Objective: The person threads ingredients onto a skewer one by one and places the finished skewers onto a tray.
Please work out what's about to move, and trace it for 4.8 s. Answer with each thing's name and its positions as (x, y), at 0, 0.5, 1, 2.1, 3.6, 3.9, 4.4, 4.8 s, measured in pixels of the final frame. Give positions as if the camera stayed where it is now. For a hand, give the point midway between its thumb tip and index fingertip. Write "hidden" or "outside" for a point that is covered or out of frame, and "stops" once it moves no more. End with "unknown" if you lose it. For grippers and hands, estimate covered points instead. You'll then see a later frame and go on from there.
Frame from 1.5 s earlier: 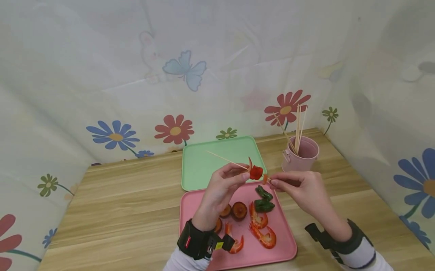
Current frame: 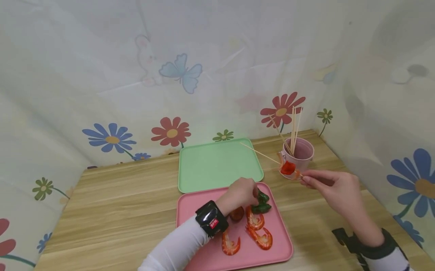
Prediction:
wooden skewer with red pepper pieces: (273, 160) (273, 162) (272, 162) (264, 154) (243, 159) stops
thin red pepper slice: (281, 160) (280, 162) (279, 162) (271, 156) (252, 161) stops
small green pepper piece: (258, 205) (259, 206) (259, 206) (241, 166) (201, 143) (202, 144) (205, 141) (212, 144)
left hand: (259, 200) (259, 204) (259, 205) (244, 167) (206, 146) (207, 147) stops
right hand: (303, 175) (304, 176) (303, 176) (294, 169) (280, 171) stops

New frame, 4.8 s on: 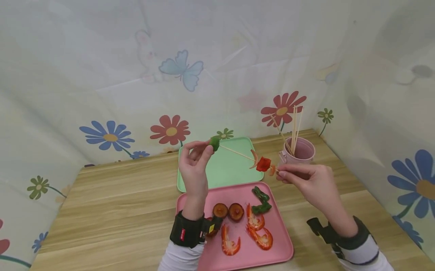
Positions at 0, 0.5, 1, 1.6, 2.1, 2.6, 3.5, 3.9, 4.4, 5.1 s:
wooden skewer with red pepper pieces: (245, 156) (245, 158) (246, 158) (247, 158) (252, 155) (268, 150) (277, 149) (277, 149) (275, 150) (279, 147)
thin red pepper slice: (255, 159) (253, 160) (252, 161) (254, 162) (260, 160) (275, 154) (283, 153) (283, 153) (281, 154) (286, 151)
small green pepper piece: (214, 143) (228, 151) (240, 155) (249, 158) (253, 157) (268, 152) (277, 150) (277, 149) (275, 151) (280, 148)
left hand: (211, 145) (223, 149) (235, 154) (244, 157) (246, 157) (262, 203) (259, 210) (259, 210) (259, 210) (262, 206)
right hand: (282, 170) (280, 172) (280, 172) (281, 171) (286, 169) (300, 165) (308, 165) (308, 165) (306, 166) (311, 164)

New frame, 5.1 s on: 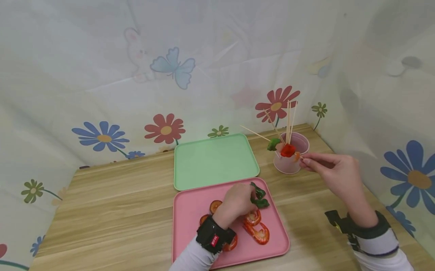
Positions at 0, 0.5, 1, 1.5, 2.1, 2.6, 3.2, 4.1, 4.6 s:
wooden skewer with red pepper pieces: (273, 143) (273, 142) (270, 147) (255, 155) (253, 156) (252, 157) (249, 157) stops
thin red pepper slice: (280, 147) (281, 147) (276, 151) (265, 159) (263, 161) (262, 162) (260, 162) (256, 163) (256, 163)
small green pepper piece: (274, 144) (274, 144) (269, 148) (258, 157) (256, 159) (255, 160) (253, 159) (249, 160) (249, 160)
long green pepper piece: (261, 203) (249, 190) (234, 158) (215, 142) (211, 139) (216, 140) (215, 141) (226, 144) (235, 148)
left hand: (258, 202) (256, 193) (237, 159) (217, 146) (213, 145) (216, 145) (218, 147) (229, 150) (237, 153)
right hand: (305, 159) (305, 158) (300, 163) (291, 169) (290, 170) (289, 171) (286, 171) (281, 173) (280, 175)

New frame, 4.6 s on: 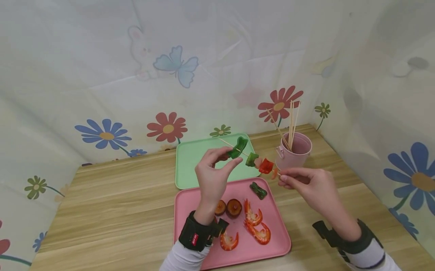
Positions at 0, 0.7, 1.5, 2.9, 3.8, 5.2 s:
wooden skewer with red pepper pieces: (250, 157) (251, 157) (258, 152) (264, 146) (268, 144) (252, 160)
thin red pepper slice: (258, 163) (259, 163) (265, 158) (273, 153) (276, 151) (263, 168)
small green pepper piece: (251, 160) (254, 159) (261, 155) (268, 150) (271, 148) (258, 164)
long green pepper piece: (239, 148) (248, 153) (257, 150) (264, 144) (266, 141) (251, 159)
long green pepper piece: (258, 190) (258, 190) (258, 190) (258, 191) (245, 173) (207, 140)
left hand: (239, 153) (250, 158) (246, 155) (257, 191) (243, 172) (203, 143)
right hand: (282, 176) (282, 176) (287, 171) (294, 166) (296, 164) (287, 176)

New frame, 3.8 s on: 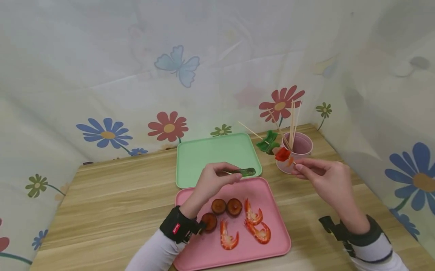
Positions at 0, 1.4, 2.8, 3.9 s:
wooden skewer with red pepper pieces: (268, 144) (253, 159) (251, 160) (249, 161)
thin red pepper slice: (277, 151) (264, 167) (262, 168) (258, 169)
small green pepper piece: (272, 148) (259, 164) (257, 165) (254, 165)
long green pepper piece: (267, 141) (252, 159) (250, 159) (247, 159)
long green pepper piece: (246, 172) (208, 139) (211, 141) (216, 143)
left hand: (243, 172) (203, 142) (207, 145) (214, 146)
right hand: (297, 164) (287, 176) (285, 176) (283, 180)

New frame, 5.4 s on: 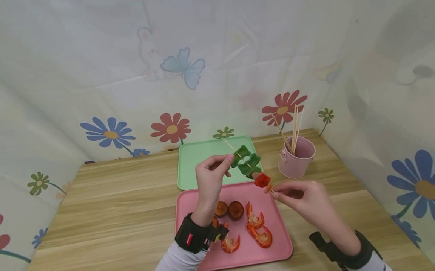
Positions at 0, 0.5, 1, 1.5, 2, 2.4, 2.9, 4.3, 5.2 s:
wooden skewer with red pepper pieces: (251, 169) (246, 163) (246, 154) (243, 155) (241, 158) stops
thin red pepper slice: (256, 175) (249, 172) (246, 155) (243, 155) (241, 159) stops
small green pepper piece: (254, 172) (247, 168) (245, 151) (243, 152) (241, 155) stops
long green pepper piece: (249, 164) (245, 161) (245, 147) (242, 150) (240, 152) stops
long green pepper piece: (240, 155) (239, 152) (240, 141) (239, 145) (237, 148) stops
bare wooden skewer: (282, 133) (282, 133) (282, 133) (282, 133) (282, 133) (282, 133) (282, 133) (277, 123) (284, 111)
left hand: (235, 156) (233, 151) (186, 159) (161, 175) (143, 182) (144, 181) (150, 178) (209, 154) (212, 145)
right hand: (275, 192) (263, 190) (255, 170) (252, 170) (249, 171) (249, 173) (251, 169) (276, 119) (280, 99)

